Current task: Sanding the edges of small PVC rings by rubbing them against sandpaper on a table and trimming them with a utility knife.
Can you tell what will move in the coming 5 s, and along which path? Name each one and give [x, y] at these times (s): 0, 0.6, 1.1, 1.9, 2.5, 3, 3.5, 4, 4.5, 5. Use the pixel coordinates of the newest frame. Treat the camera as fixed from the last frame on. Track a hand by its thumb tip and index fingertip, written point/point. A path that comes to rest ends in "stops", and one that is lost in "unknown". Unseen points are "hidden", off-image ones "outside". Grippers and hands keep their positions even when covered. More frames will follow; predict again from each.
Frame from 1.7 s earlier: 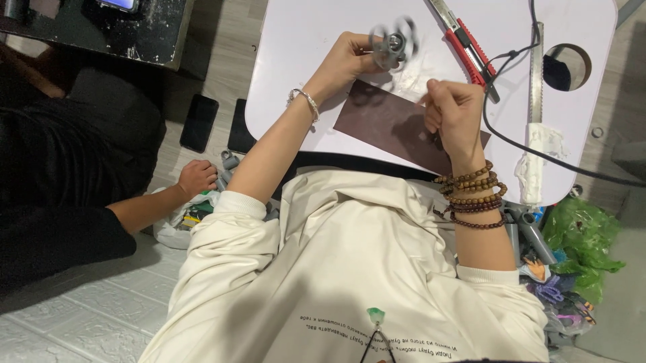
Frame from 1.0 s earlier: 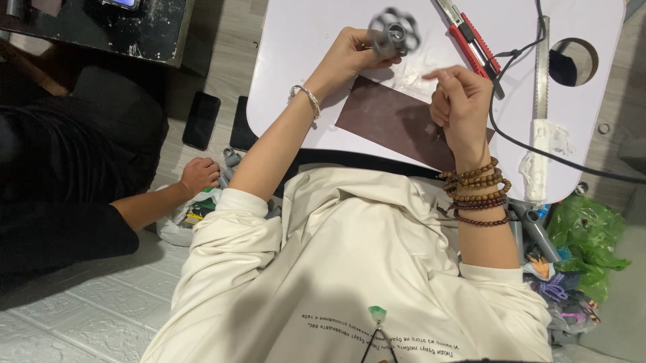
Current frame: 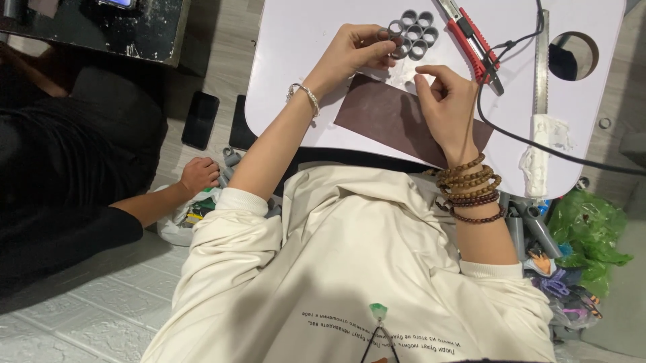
large cluster of gray PVC rings: [413, 35] [416, 37] [423, 20] [409, 53] [392, 3] [396, 16] [395, 18] [388, 13] [388, 17] [390, 23]
small cluster of gray PVC rings: [389, 42] [385, 38] [387, 16] [393, 39] [386, 27] [380, 16] [378, 18] hidden hidden hidden
left hand: [392, 50]/[398, 42] [396, 50]/[391, 54] [388, 15]/[387, 27] [401, 62]/[396, 51] [384, 37]/[407, 4] [378, 25]/[368, 61] [378, 27]/[371, 61] [377, 28]/[364, 62] [375, 29]/[386, 39] [373, 27]/[364, 63]
right hand: [419, 79]/[417, 72] [415, 66]/[426, 39] [433, 38]/[437, 23] [422, 49]/[417, 37] [399, 68]/[416, 91] [410, 62]/[421, 84] [405, 56]/[433, 13] [398, 69]/[415, 89] [392, 75]/[409, 90] [397, 72]/[409, 93]

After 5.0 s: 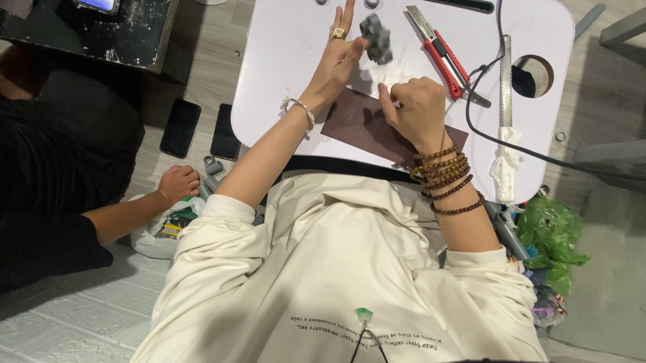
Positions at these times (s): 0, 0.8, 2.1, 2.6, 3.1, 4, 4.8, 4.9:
large cluster of gray PVC rings: [378, 39] [385, 53] [395, 131] [397, 116] [385, 127] [391, 117] [385, 116] [381, 125]
small cluster of gray PVC rings: hidden [373, 44] [359, 115] [359, 118] [355, 120] [349, 115] stops
left hand: [363, 42]/[352, 75] [377, 55]/[386, 68] [360, 135]/[356, 119] [362, 133]/[355, 107] [359, 134]/[353, 109] [353, 125]/[347, 102] stops
right hand: [384, 84]/[395, 103] [390, 71]/[414, 31] [427, 153]/[431, 142] [376, 148]/[389, 119] [384, 149]/[380, 133] [398, 132]/[395, 112] [366, 144]/[378, 113] [365, 148]/[371, 123]

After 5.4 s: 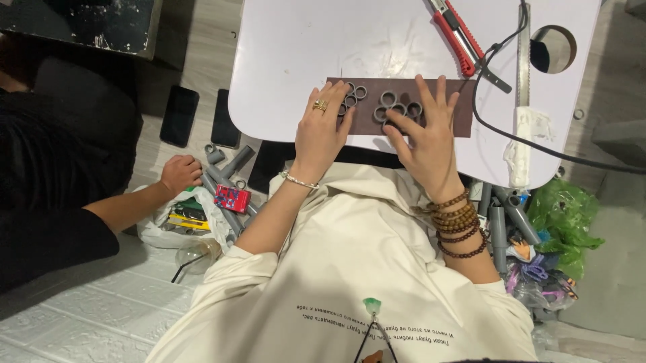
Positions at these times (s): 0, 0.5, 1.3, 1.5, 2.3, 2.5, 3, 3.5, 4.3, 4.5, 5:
large cluster of gray PVC rings: [397, 112] [383, 101] [386, 117] [402, 100] [408, 99] [413, 107] [404, 111] [388, 111] [399, 114] [394, 122] [394, 122]
right hand: [383, 125]/[385, 111] [369, 133]/[371, 97] [375, 142]/[375, 120] [384, 131]/[387, 104] [374, 139]/[395, 102] [393, 130]/[403, 107] [392, 140]/[396, 127] [387, 132]/[399, 114] [388, 134]/[398, 117] [377, 142]/[391, 123] [379, 142]/[391, 122]

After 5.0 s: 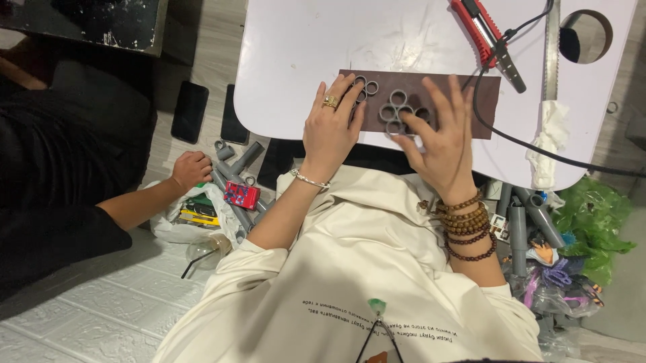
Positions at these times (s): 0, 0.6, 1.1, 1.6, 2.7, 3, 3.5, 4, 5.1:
large cluster of gray PVC rings: [404, 113] [419, 107] [411, 110] [406, 110] [414, 101] [413, 109] [427, 100] stops
small cluster of gray PVC rings: [363, 89] [364, 90] [364, 91] [365, 91] [366, 90] [369, 87] [379, 77] [382, 76] [384, 81]
left hand: [362, 103]/[362, 84] [360, 104]/[362, 85] [359, 106]/[361, 86] [360, 106]/[361, 86] [363, 104]/[364, 84] [369, 102]/[368, 82] [376, 95]/[373, 73] [377, 93]/[374, 71] [380, 98]/[377, 77]
right hand: [388, 134]/[401, 114] [408, 119]/[412, 107] [415, 120]/[410, 118] [415, 121]/[405, 115] [389, 128]/[403, 86] [421, 113]/[432, 93] [427, 118]/[431, 97] [415, 118]/[424, 93] [407, 120]/[419, 80]

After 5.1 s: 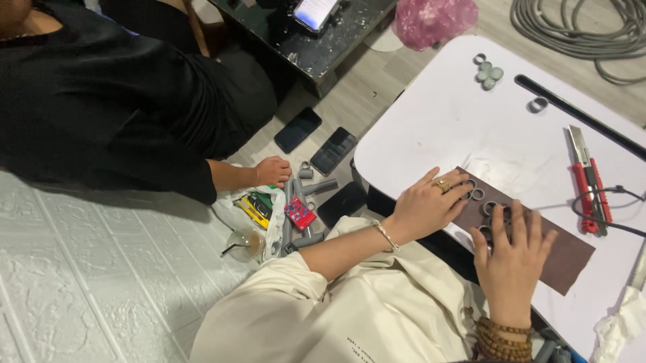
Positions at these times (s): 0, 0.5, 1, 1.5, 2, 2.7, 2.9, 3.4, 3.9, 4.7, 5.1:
large cluster of gray PVC rings: [498, 223] [506, 215] [516, 219] [514, 220] [515, 227] [515, 228] [526, 232] [523, 230] [509, 232] [484, 225] [478, 221]
small cluster of gray PVC rings: [472, 192] [475, 192] [475, 190] [478, 189] [479, 190] [480, 192] [478, 192] [481, 192] [482, 198] [460, 194] [460, 199]
right hand: [471, 231]/[498, 207] [474, 226]/[502, 204] [485, 228]/[525, 205] [485, 228]/[513, 207] [486, 237]/[514, 214] [494, 241]/[510, 218] [507, 238]/[519, 218] [504, 238]/[523, 218] [481, 239]/[497, 218] [455, 229]/[483, 209] [457, 231]/[495, 213]

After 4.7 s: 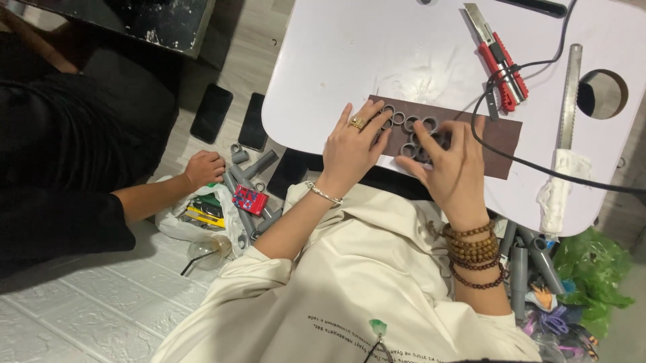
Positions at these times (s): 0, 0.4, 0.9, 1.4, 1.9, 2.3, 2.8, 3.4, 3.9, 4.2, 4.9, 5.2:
small cluster of gray PVC rings: [392, 118] [391, 124] [394, 124] [394, 134] [407, 138] [403, 138] [398, 139] stops
left hand: [387, 129]/[389, 112] [395, 138]/[387, 115] [388, 140]/[391, 124] [389, 146]/[394, 129] [393, 151]/[406, 136] [393, 148]/[405, 127] [390, 149]/[408, 125] [393, 150]/[408, 123] [392, 150]/[407, 120] [392, 150]/[406, 123] [396, 152]/[404, 119] [397, 152]/[401, 119]
right hand: [399, 155]/[416, 125] [402, 156]/[428, 124] [418, 151]/[430, 123] [421, 152]/[435, 123] [419, 157]/[431, 127] [418, 157]/[424, 131] [418, 155]/[415, 134] [414, 155]/[413, 132] [413, 158]/[414, 132] [411, 156]/[413, 131] [416, 154]/[413, 134] [414, 151]/[414, 132]

